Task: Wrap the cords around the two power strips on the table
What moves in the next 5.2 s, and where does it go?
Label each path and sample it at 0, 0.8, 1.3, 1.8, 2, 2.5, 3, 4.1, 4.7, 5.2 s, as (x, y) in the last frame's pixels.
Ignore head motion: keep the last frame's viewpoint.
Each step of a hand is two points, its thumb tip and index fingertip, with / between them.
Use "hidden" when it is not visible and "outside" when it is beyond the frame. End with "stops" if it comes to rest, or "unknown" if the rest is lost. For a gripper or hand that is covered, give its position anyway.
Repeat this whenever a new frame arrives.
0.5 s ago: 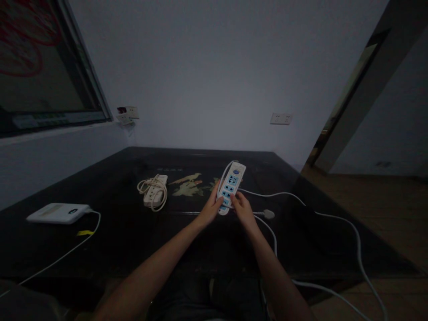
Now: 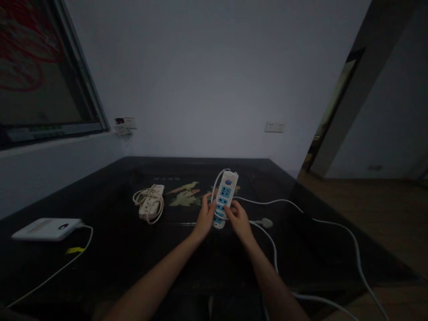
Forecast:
white corded power strip with blue sockets: (224, 198) (234, 194) (233, 194) (225, 185) (226, 188) (228, 192) (228, 197) (226, 193) (230, 199) (239, 229)
left hand: (216, 201)/(214, 196) (223, 204)/(224, 199) (223, 204)/(223, 201) (213, 194)/(213, 196) (214, 196)/(214, 199) (223, 208)/(225, 200) (221, 203)/(225, 202) (219, 203)/(219, 195) (216, 210)/(218, 202) (225, 232)/(230, 218)
right hand: (224, 207)/(225, 206) (230, 204)/(230, 203) (228, 204)/(228, 204) (231, 218)/(232, 224) (233, 218)/(234, 224) (225, 218)/(221, 218) (223, 225)/(220, 226) (247, 236)/(249, 245) (263, 227)/(267, 236) (241, 207)/(245, 213)

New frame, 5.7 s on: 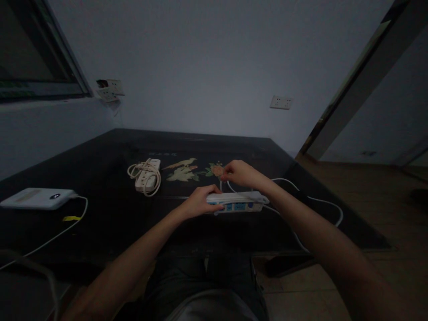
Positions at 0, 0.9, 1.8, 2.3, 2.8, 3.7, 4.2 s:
white corded power strip with blue sockets: (234, 203) (220, 178) (221, 173) (220, 175) (220, 176) (221, 179) (219, 176)
left hand: (223, 206)/(221, 197) (211, 191)/(207, 183) (209, 183)/(209, 180) (211, 184)/(209, 182) (212, 184)/(211, 182) (216, 188)/(215, 185) (218, 191)/(215, 186)
right hand: (221, 178)/(225, 181) (214, 190)/(204, 189) (221, 190)/(221, 199) (217, 196)/(216, 203) (219, 195)/(217, 201) (222, 194)/(219, 201) (224, 194)/(222, 201)

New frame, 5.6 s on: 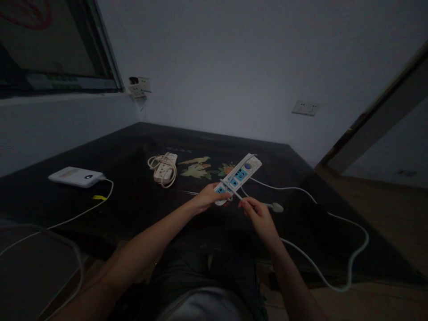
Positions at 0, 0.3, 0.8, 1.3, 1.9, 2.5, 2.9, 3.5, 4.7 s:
white corded power strip with blue sockets: (238, 178) (237, 178) (238, 181) (257, 232) (251, 211) (250, 206) (242, 198) (237, 176) (252, 221)
left hand: (232, 196)/(231, 191) (232, 194)/(230, 191) (230, 190)/(230, 191) (229, 238)/(238, 222) (234, 222)/(234, 206) (235, 218)/(237, 201) (231, 210)/(232, 191) (228, 191)/(224, 179) (222, 227)/(234, 213)
right hand: (241, 201)/(238, 208) (238, 202)/(236, 209) (234, 204)/(234, 211) (246, 219)/(249, 216) (238, 192)/(238, 194) (232, 185)/(232, 188) (238, 189)/(239, 187) (241, 194)/(239, 203) (245, 212)/(251, 213)

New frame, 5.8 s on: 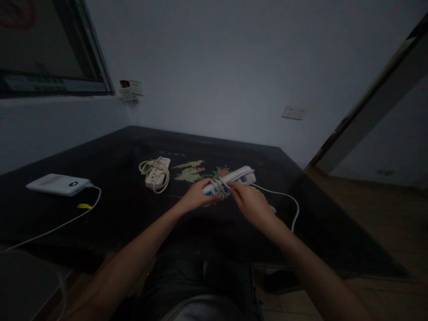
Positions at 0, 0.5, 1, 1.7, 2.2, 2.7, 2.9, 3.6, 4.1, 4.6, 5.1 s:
white corded power strip with blue sockets: (229, 182) (222, 171) (238, 213) (235, 212) (231, 188) (229, 181) (232, 184) (243, 217) (238, 237) (234, 208) (231, 192)
left hand: (221, 197)/(218, 187) (214, 182)/(214, 180) (212, 221)/(223, 208) (220, 222)/(222, 205) (222, 202)/(218, 187) (221, 193)/(220, 188) (220, 196)/(223, 191) (215, 224)/(229, 208) (214, 239)/(226, 224) (220, 219)/(223, 201) (222, 205)/(220, 188)
right hand: (230, 190)/(225, 186) (241, 194)/(240, 204) (236, 209)/(241, 211) (235, 196)/(234, 199) (240, 200)/(241, 200) (245, 203)/(239, 209) (246, 204)/(241, 212) (255, 211)/(261, 209) (244, 225)/(247, 225) (238, 196)/(238, 199) (239, 191)/(234, 186)

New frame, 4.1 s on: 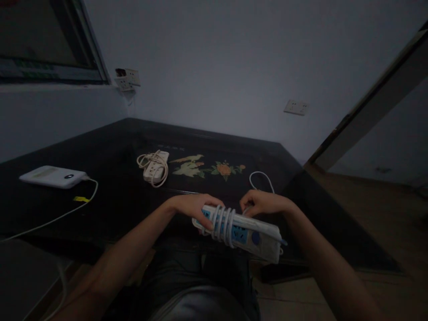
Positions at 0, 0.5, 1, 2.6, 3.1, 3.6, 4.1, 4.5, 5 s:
white corded power strip with blue sockets: (237, 232) (233, 203) (231, 187) (237, 192) (236, 217) (232, 189) (225, 172) stops
left hand: (213, 234)/(225, 218) (219, 213)/(222, 196) (221, 200)/(219, 183) (216, 206)/(226, 192) (219, 225)/(225, 208) (219, 201)/(218, 184) (219, 187)/(213, 174) (219, 185)/(215, 176) (218, 183)/(216, 179)
right hand: (243, 220)/(247, 220) (237, 191)/(237, 194) (239, 186)/(233, 180) (244, 205)/(247, 209) (243, 207)/(241, 206) (238, 178)/(232, 180) (241, 180)/(235, 175) (238, 188)/(242, 196) (250, 187)/(248, 195)

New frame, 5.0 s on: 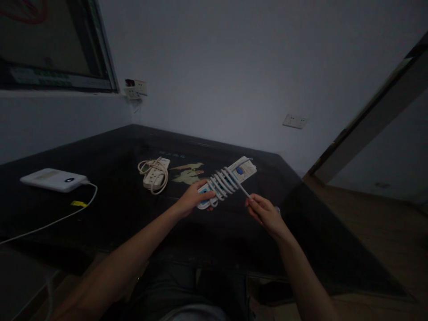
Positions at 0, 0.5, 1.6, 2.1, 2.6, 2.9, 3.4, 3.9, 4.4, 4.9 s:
white corded power strip with blue sockets: (227, 182) (233, 217) (225, 183) (231, 188) (238, 222) (235, 234) (234, 226) (236, 222) (258, 219) (264, 216)
left hand: (217, 194)/(215, 189) (209, 225)/(220, 209) (216, 196)/(213, 186) (220, 200)/(218, 193) (211, 227)/(223, 213) (216, 238)/(223, 226) (221, 232)/(221, 221) (231, 230)/(227, 220) (261, 225)/(255, 222) (269, 216)/(268, 220)
right hand: (249, 199)/(247, 206) (246, 223)/(246, 219) (242, 196)/(240, 196) (254, 202)/(251, 210) unknown

